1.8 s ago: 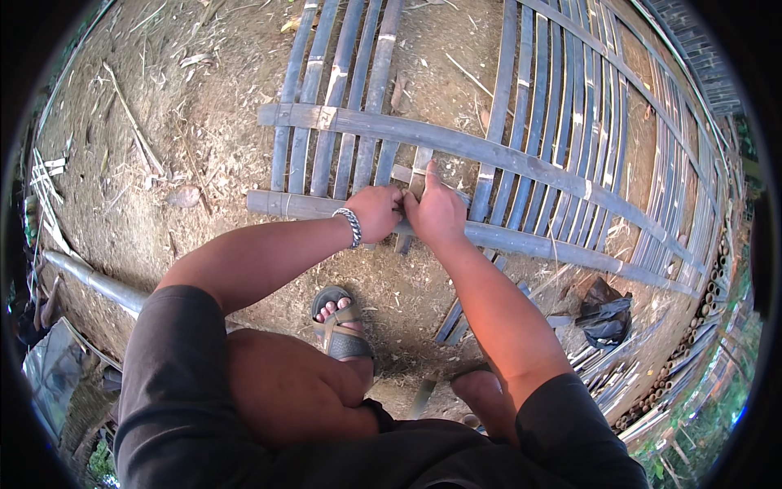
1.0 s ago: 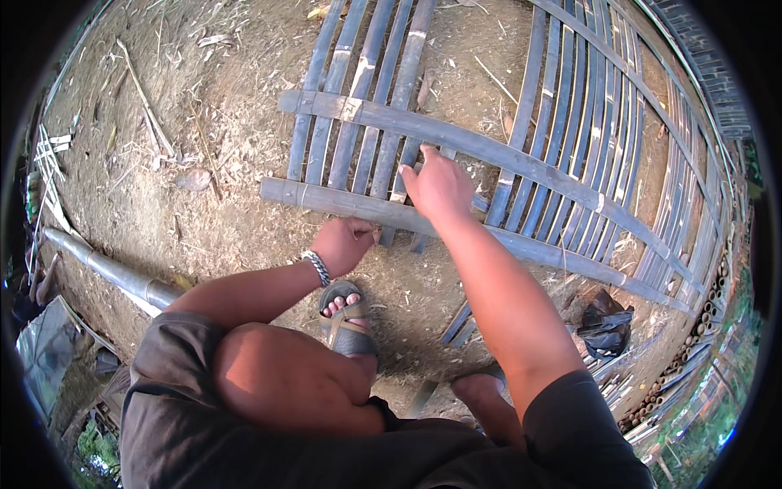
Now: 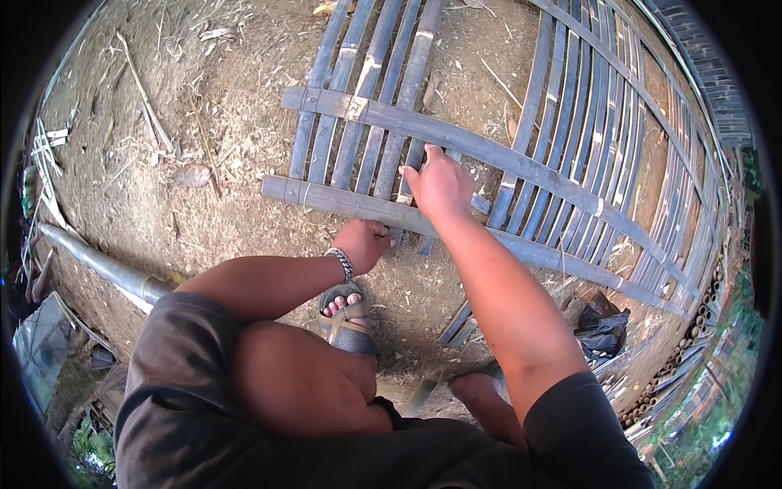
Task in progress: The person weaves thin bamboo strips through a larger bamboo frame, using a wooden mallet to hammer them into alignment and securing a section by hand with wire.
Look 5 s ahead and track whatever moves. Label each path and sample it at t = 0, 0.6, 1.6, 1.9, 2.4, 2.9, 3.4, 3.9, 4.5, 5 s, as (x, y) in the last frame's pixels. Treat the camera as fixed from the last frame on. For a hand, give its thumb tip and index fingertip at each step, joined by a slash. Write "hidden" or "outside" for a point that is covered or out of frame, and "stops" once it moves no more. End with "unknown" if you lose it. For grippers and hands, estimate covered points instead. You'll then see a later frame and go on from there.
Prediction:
short dark bamboo slat with a pale node: (455, 324) (455, 324) (455, 324) (455, 324) (455, 324) (475, 304) (472, 311) (463, 289) (463, 276) (461, 256)
left hand: (392, 244)/(385, 242) (389, 246)/(381, 241) (387, 243)/(379, 240) (387, 245)/(375, 241) (393, 257)/(370, 259) (395, 251)/(375, 251) (397, 241)/(380, 239) (398, 233)/(382, 232) (401, 231)/(385, 230) (400, 229)/(383, 224)
right hand: (406, 173)/(430, 151) (440, 185)/(467, 171) (432, 190)/(457, 168) (479, 218)/(495, 204) (448, 324)/(463, 313) (470, 309)/(470, 289) (483, 294)/(477, 282) (464, 321)/(475, 308) (436, 316)/(451, 306) (434, 298)/(450, 287)

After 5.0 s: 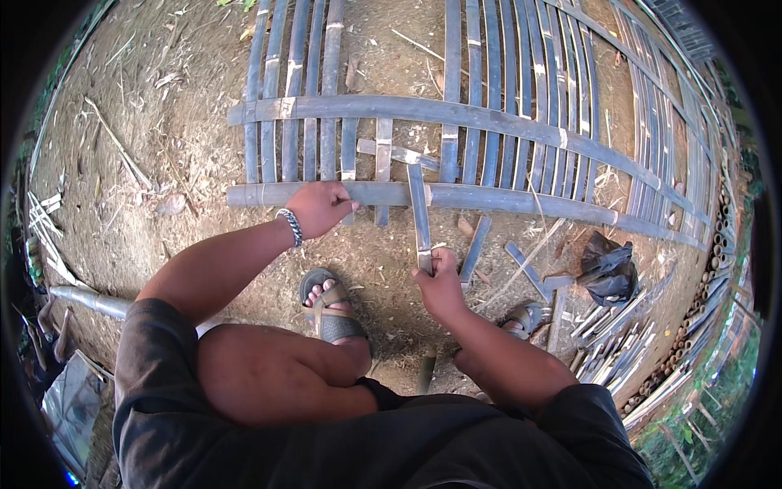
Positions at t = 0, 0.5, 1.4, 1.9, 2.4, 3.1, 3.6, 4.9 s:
short dark bamboo slat with a pale node: (420, 218) (409, 200) (402, 172) (392, 285) (398, 247) (409, 252) (405, 204) (405, 169)
left hand: (356, 206)/(342, 207) (350, 207)/(336, 209) (350, 204)/(336, 209) (381, 238)/(376, 229) (401, 250)/(396, 251) (364, 210)/(363, 182) stops
right hand: (414, 271)/(429, 257) (404, 256)/(419, 240) (395, 229)/(411, 214) (448, 285)/(435, 264) (403, 285)/(403, 276) (397, 293)/(402, 296) (390, 251)/(394, 255) (383, 219)/(394, 216)

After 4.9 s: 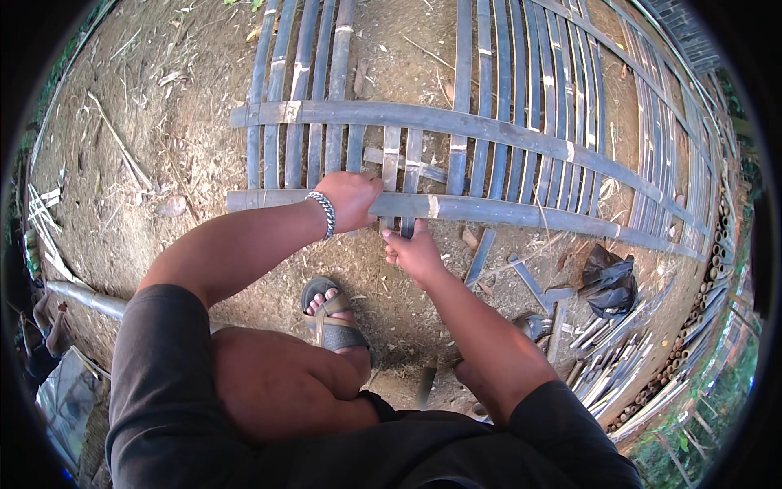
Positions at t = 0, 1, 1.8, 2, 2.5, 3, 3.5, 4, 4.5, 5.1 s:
left hand: (371, 219)/(371, 193) (386, 198)/(371, 180) (384, 174)/(378, 162) (380, 174)/(377, 163) (380, 176)/(375, 165) (385, 204)/(372, 184) (388, 198)/(377, 182) (388, 200)/(384, 192) stops
right hand: (388, 229)/(399, 226) (419, 185)/(428, 169) (417, 185)/(425, 156) (435, 181)/(445, 155) (453, 199)/(461, 176) (439, 182)/(437, 159) (435, 183)/(432, 163) (434, 184)/(431, 160) (440, 209)/(443, 189) (426, 241)/(433, 228)

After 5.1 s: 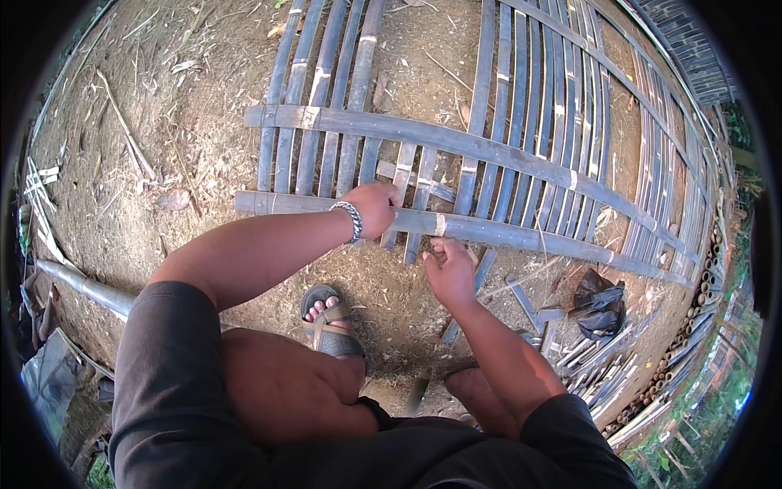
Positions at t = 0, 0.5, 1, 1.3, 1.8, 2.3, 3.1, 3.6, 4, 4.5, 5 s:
right hand: (428, 256)/(435, 244) (430, 232)/(437, 217) (418, 202)/(434, 182) stops

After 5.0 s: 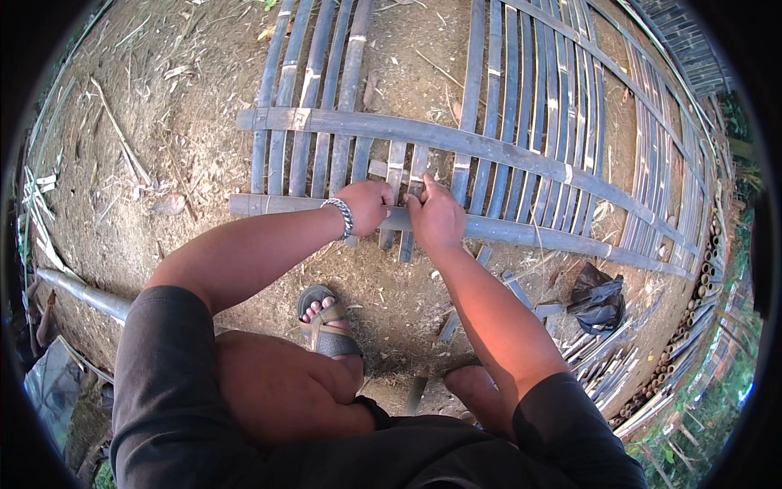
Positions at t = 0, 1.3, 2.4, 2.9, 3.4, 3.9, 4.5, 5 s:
short dark bamboo slat with a pale node: (414, 192) (412, 196) (412, 194) (414, 194) (413, 201) (409, 229) (404, 320) (404, 320)
left hand: (387, 214)/(384, 208) (387, 213)/(384, 207) (385, 214)/(382, 207) (386, 217)/(386, 208) (387, 217)/(377, 194) (387, 220)/(370, 200) (386, 221)/(368, 203) (389, 221)/(373, 207)
right hand: (410, 200)/(426, 180) (406, 203)/(408, 173) (404, 203)/(405, 173) (409, 200)/(428, 168) (401, 240)/(408, 236) (399, 271)/(398, 270) (407, 336)/(415, 328) (404, 194)/(412, 174)

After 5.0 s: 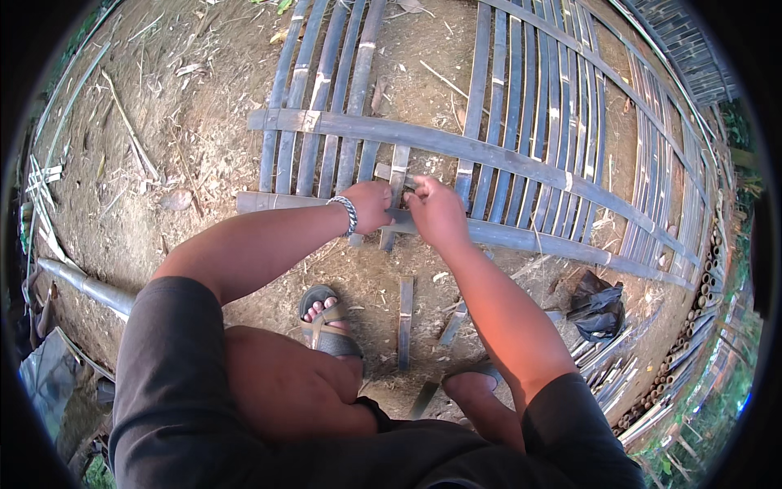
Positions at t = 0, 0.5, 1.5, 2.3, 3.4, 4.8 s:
left hand: (393, 224)/(378, 210) (360, 175)/(356, 159) (357, 230)/(369, 194) (357, 230)/(369, 193) (353, 228)/(362, 192) (391, 144)/(389, 141)
right hand: (408, 198)/(417, 179) (399, 200)/(413, 169) (390, 205)/(411, 172) (390, 205)/(410, 171) (433, 198)/(452, 166) (560, 352)/(567, 341)

